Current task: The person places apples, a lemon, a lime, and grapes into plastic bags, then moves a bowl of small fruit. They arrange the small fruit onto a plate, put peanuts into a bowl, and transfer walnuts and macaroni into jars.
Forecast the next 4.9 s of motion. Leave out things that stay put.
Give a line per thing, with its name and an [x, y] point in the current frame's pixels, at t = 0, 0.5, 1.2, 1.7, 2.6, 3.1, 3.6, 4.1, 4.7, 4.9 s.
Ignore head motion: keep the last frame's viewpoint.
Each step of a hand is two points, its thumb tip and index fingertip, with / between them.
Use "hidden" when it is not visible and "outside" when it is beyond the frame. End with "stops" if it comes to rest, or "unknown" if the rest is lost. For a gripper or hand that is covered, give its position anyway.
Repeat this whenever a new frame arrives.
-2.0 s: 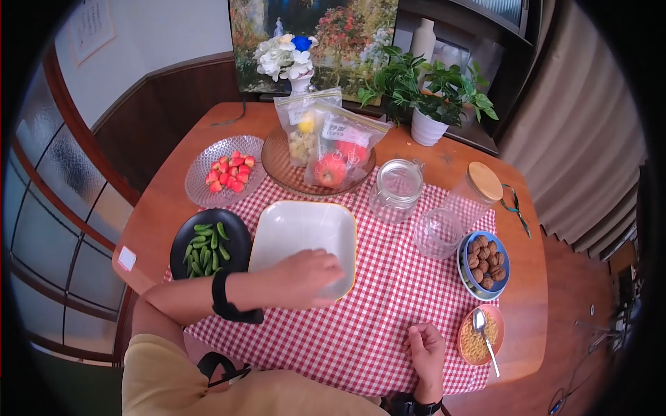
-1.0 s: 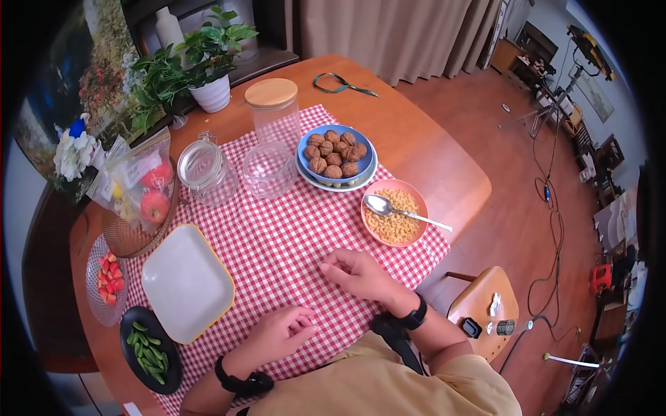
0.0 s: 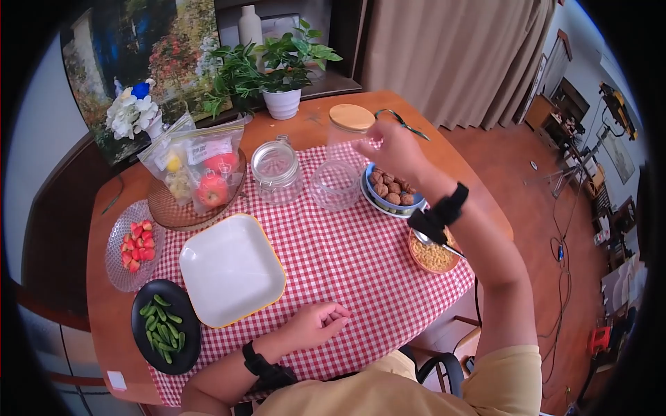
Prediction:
tall clear jar: [348, 144] [348, 144] [351, 122] [339, 272] [335, 302] [335, 302] [333, 301] [334, 302] [329, 296] [323, 292]
round wooden lid: [352, 116] [344, 113] [364, 90] [354, 269] [387, 222] [356, 227] stops
blue plate of walnuts: [393, 187] [393, 187] [393, 187] [393, 187] [393, 187] [393, 187] [393, 187] [395, 183] [396, 191] [398, 222]
left hand: [345, 322]/[347, 314] [344, 322]/[347, 315] [344, 322]/[346, 315] [334, 319]/[310, 283] [349, 317]/[329, 272] [352, 319]/[330, 269] [354, 327]/[334, 270] [349, 328]/[327, 271] [355, 319]/[338, 266] [344, 316]/[322, 268]
right hand: [356, 150]/[370, 141] [331, 136]/[355, 104] [350, 110]/[375, 78] [363, 288]/[339, 223] [409, 203]/[374, 202] [390, 228]/[362, 233] [408, 221]/[393, 230] [425, 192]/[418, 209] [425, 206]/[420, 219] [429, 232]/[426, 247]

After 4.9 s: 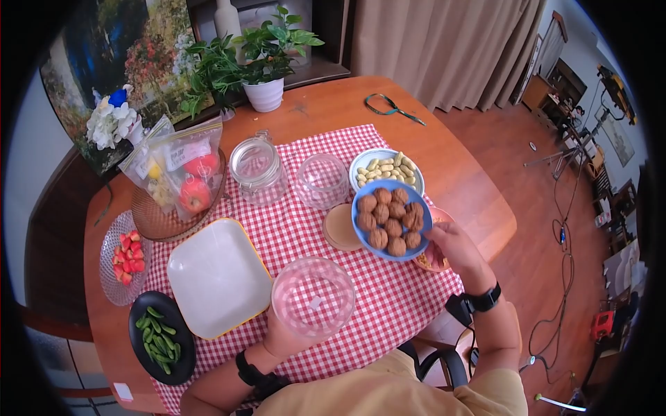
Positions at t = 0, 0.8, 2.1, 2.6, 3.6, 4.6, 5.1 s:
blue plate of walnuts: [391, 219] [382, 296] stops
right hand: [426, 228]/[423, 245] [418, 224]/[426, 231] [378, 167]/[388, 163] [383, 156]/[387, 156] [325, 225]/[331, 218] [375, 174]/[385, 172] [364, 155]/[375, 157]

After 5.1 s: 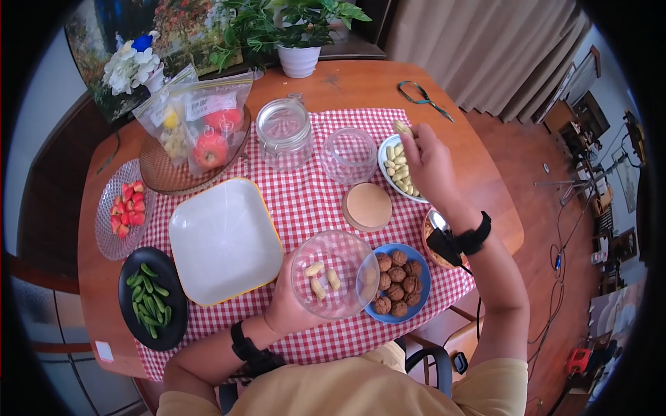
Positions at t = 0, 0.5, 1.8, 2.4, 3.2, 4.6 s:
handful of peanuts: [404, 130] [297, 273] hidden hidden hidden hidden
left hand: [351, 309]/[329, 244] [347, 310]/[337, 261] [347, 304]/[330, 248] [345, 301]/[329, 249] [346, 308]/[328, 247] [344, 312]/[307, 244]
right hand: [403, 137]/[412, 141] [315, 286]/[311, 263] [396, 175]/[400, 173] [406, 155]/[411, 156] [322, 284]/[326, 258] [388, 169]/[400, 180]

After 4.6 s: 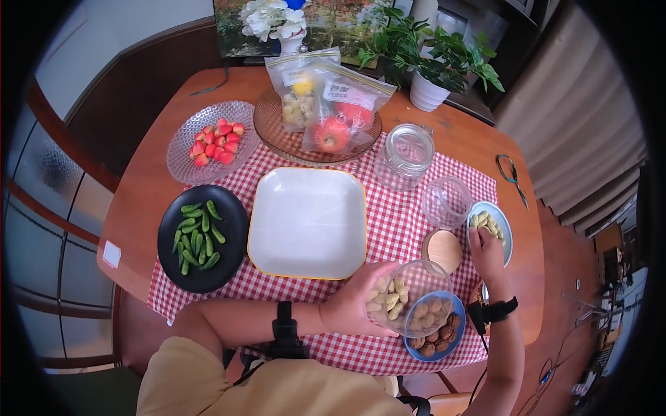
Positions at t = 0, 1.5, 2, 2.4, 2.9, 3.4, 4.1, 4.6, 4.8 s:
handful of peanuts: hidden hidden hidden hidden hidden [481, 223] [488, 244] [421, 291] [422, 291]
left hand: [391, 332]/[395, 262] [391, 332]/[393, 269] [397, 333]/[417, 270] [392, 338]/[411, 274] [388, 331]/[395, 264] unknown
right hand: [472, 229]/[476, 242] [482, 230]/[480, 242] [402, 307]/[415, 290] [480, 233]/[488, 226] [463, 228]/[473, 225] [472, 221]/[478, 228] [473, 243]/[476, 237] [402, 300]/[412, 276] [400, 301]/[411, 277]

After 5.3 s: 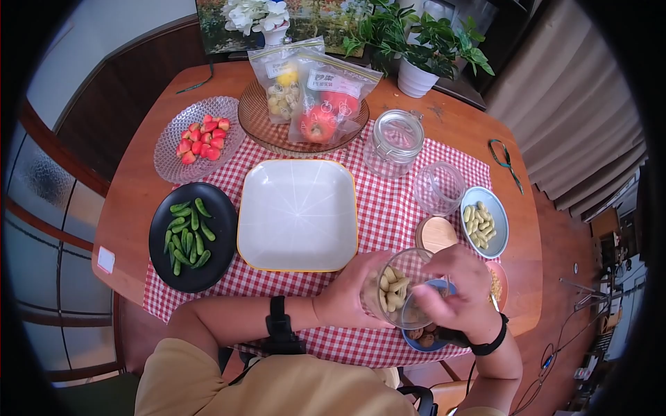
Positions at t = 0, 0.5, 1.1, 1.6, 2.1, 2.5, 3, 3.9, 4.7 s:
handful of peanuts: hidden hidden hidden hidden hidden [493, 211] [404, 289] hidden hidden
right hand: [415, 285]/[427, 268] [481, 230]/[496, 215] [473, 227]/[481, 216] [474, 224]/[479, 217] [484, 214]/[487, 215] [483, 206]/[484, 208] [387, 297]/[395, 278] [467, 223]/[484, 209] [480, 214]/[482, 214]

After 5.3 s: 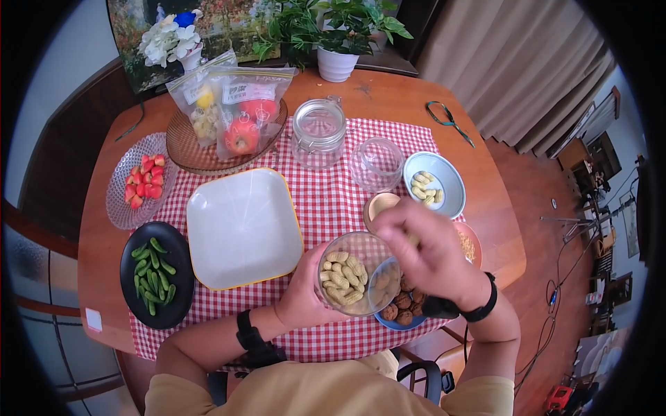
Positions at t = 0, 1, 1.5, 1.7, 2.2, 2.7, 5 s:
handful of peanuts: hidden hidden [422, 185] [423, 186] [422, 181] [432, 158] hidden
right hand: [385, 225]/[383, 217] [418, 189]/[435, 170] [415, 191]/[422, 179] [415, 192]/[423, 182] [423, 179]/[429, 179] [427, 159]/[428, 161] [409, 182]/[417, 188]

